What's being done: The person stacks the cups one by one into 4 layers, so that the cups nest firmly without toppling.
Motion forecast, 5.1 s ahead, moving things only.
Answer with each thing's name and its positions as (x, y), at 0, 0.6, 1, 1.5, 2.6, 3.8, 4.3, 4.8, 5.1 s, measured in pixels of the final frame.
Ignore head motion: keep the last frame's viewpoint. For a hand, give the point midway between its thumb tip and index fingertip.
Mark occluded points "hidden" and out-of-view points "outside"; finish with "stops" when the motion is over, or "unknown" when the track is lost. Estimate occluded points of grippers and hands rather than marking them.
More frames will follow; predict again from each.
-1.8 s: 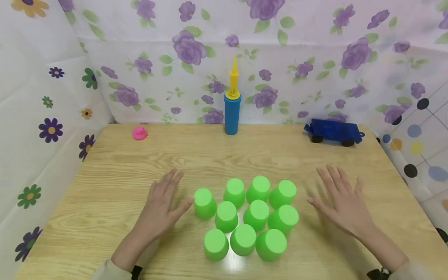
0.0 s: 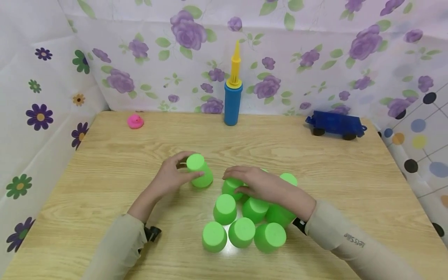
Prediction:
green plastic cup: (199, 170) (206, 147) (208, 147) (208, 148) (204, 145) stops
green plastic cup: (232, 188) (232, 188) (232, 188) (232, 188) (230, 183) (224, 150) (216, 148) (215, 145) (226, 150)
left hand: (200, 163) (207, 140) (209, 141) (208, 142) (227, 203) (223, 206) stops
right hand: (227, 184) (226, 185) (226, 185) (226, 185) (228, 178) (229, 147) (224, 146) (225, 144) (229, 140)

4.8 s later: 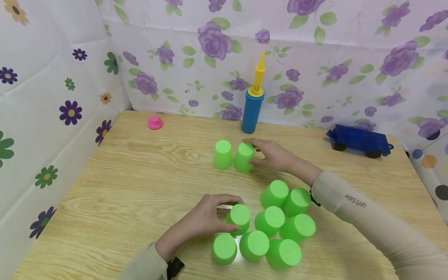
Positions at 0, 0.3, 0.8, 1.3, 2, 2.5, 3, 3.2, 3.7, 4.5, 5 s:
green plastic cup: (244, 157) (257, 163) stops
green plastic cup: (238, 219) (238, 219) (242, 207) (257, 180) (270, 155) (270, 156) (268, 158) stops
green plastic cup: (274, 194) (274, 194) (274, 194) (274, 194) (274, 194) (277, 193) (277, 192) (280, 191) (280, 190) (297, 176) (295, 168)
left hand: (239, 216) (239, 215) (241, 202) (255, 175) (271, 150) (272, 151) (270, 154) (269, 153) (269, 151) (247, 203) (228, 244)
right hand: (243, 151) (247, 148) (266, 154) (277, 175) (273, 187) (273, 190) (273, 189) (275, 186) (277, 187) (294, 171) (291, 162)

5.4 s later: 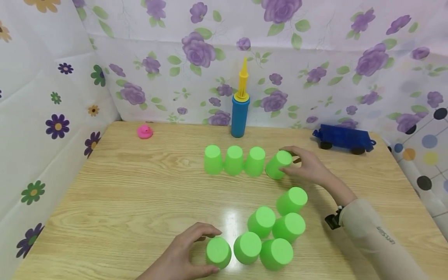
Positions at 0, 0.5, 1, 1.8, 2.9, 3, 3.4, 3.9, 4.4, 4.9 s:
green plastic cup: (218, 252) (218, 252) (219, 254) (188, 190) (215, 138) (218, 139) (221, 140) stops
left hand: (218, 249) (216, 250) (219, 252) (185, 185) (211, 132) (214, 133) (218, 133) (221, 135) (212, 132) (194, 159)
right hand: (276, 159) (273, 158) (283, 154) (291, 184) (286, 197) stops

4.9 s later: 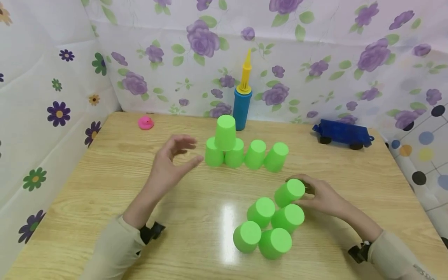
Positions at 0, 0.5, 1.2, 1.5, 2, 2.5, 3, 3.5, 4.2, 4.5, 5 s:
green plastic cup: (289, 192) (293, 177) (274, 146) (263, 140) (254, 138) (253, 136) stops
green plastic cup: (247, 236) (247, 236) (247, 236) (247, 236) (248, 236) (248, 235) (249, 235) (245, 240) (257, 155) (273, 134) (279, 122)
left hand: (198, 149) (242, 221) (249, 232) (249, 228) (250, 231) (254, 231) (254, 229) (245, 237) (254, 154) (271, 132) (279, 120)
right hand: (285, 190) (290, 174) (268, 142) (258, 133) (250, 133) (247, 129) (253, 127) (292, 176) (290, 218) (289, 208) (289, 209)

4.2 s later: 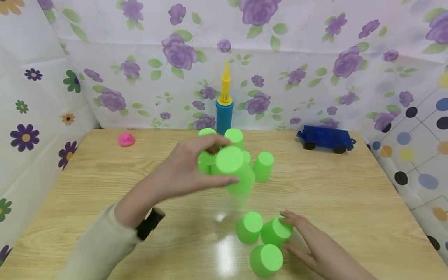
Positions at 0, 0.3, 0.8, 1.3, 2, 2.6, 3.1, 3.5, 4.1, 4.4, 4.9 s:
green plastic cup: (235, 170) (252, 145) (259, 132) (258, 141) (254, 147) stops
green plastic cup: (277, 231) (276, 226) (281, 223) (281, 222) (279, 222) (279, 219) (279, 198) (271, 168) (249, 124) (248, 118) (248, 117)
left hand: (233, 168) (251, 143) (259, 129) (259, 137) (270, 136) (251, 214) (253, 215) (253, 220) (247, 222) stops
right hand: (277, 229) (275, 219) (275, 220) (277, 217) (275, 216) (276, 213) (277, 196) (270, 167) (250, 114) (246, 108) (243, 107)

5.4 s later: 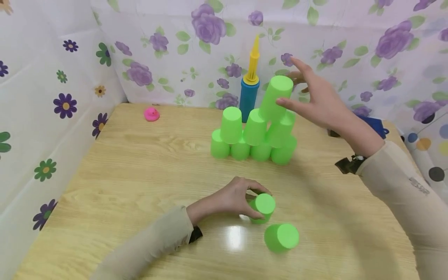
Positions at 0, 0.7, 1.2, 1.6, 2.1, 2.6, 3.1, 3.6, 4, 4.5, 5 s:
green plastic cup: (262, 208) (249, 195) (215, 123) (224, 91) (247, 89) (246, 98) stops
green plastic cup: (281, 237) (281, 237) (281, 237) (281, 237) (281, 237) (282, 238) (281, 237) (289, 216) (320, 135) (304, 46) (275, 61)
left hand: (263, 206) (249, 191) (216, 121) (220, 83) (243, 78) (243, 86) (245, 87) (244, 93) stops
right hand: (279, 81) (312, 134) (297, 207) (289, 229) (284, 231) (282, 234) (281, 232) (290, 212) (320, 132) (303, 37) (275, 53)

